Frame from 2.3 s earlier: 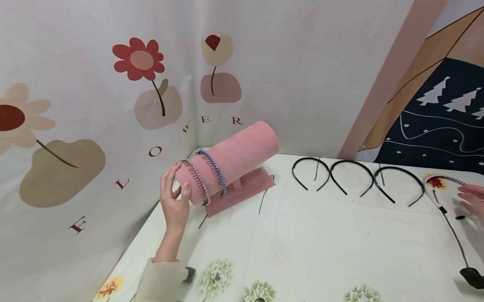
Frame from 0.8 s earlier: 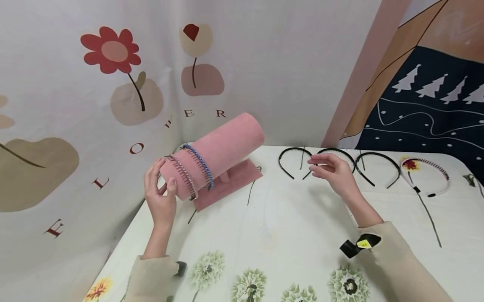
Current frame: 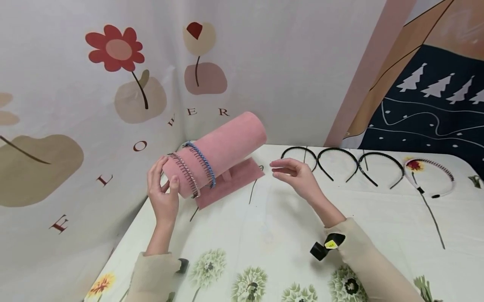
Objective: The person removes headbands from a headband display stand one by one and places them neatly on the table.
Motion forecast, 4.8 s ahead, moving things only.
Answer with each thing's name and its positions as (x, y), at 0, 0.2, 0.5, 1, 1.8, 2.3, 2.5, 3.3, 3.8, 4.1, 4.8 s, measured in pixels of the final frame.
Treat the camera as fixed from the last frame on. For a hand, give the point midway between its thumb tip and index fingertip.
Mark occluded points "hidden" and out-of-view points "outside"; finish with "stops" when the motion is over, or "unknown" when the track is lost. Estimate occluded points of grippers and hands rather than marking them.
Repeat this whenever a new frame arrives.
blue spiral toothed headband: (203, 159) (203, 159) (203, 159) (203, 159) (203, 157) (205, 157) (206, 156) (229, 126) (251, 120) (257, 126) (270, 136)
right hand: (266, 170) (256, 172) (239, 176) (217, 181) (207, 182) (210, 180) (211, 176) (239, 158) (266, 153) (275, 155) (289, 161)

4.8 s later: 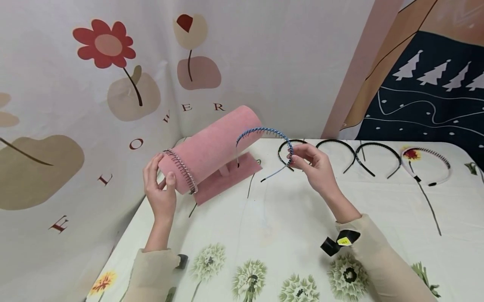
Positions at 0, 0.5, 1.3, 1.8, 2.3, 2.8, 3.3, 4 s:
blue spiral toothed headband: (266, 130) (273, 137) (286, 143) (292, 156) (298, 168) (300, 170) stops
right hand: (285, 154) (292, 159) (302, 164) (307, 171) (314, 179) stops

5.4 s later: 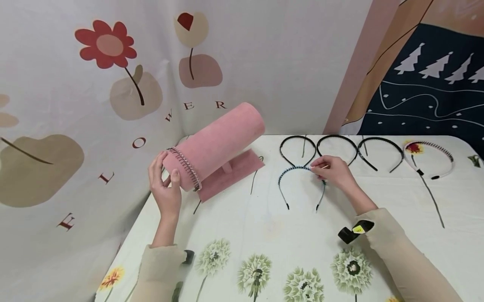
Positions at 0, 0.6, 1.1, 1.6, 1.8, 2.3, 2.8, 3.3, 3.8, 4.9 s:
right hand: (306, 168) (299, 167) (289, 168) (271, 170) (263, 173) (243, 176) (225, 179) (208, 183) (198, 187) (195, 187)

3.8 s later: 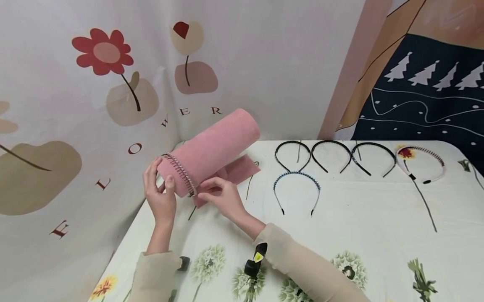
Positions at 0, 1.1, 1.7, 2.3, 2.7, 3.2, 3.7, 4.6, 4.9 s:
pale pink spiral toothed headband: (182, 169) (183, 169) (191, 168) (199, 165) (209, 157) (230, 140) (269, 124) (324, 131) (335, 145)
right hand: (193, 191) (190, 192) (202, 192) (212, 193) (222, 183) (244, 165) (288, 142) (335, 140) (343, 151)

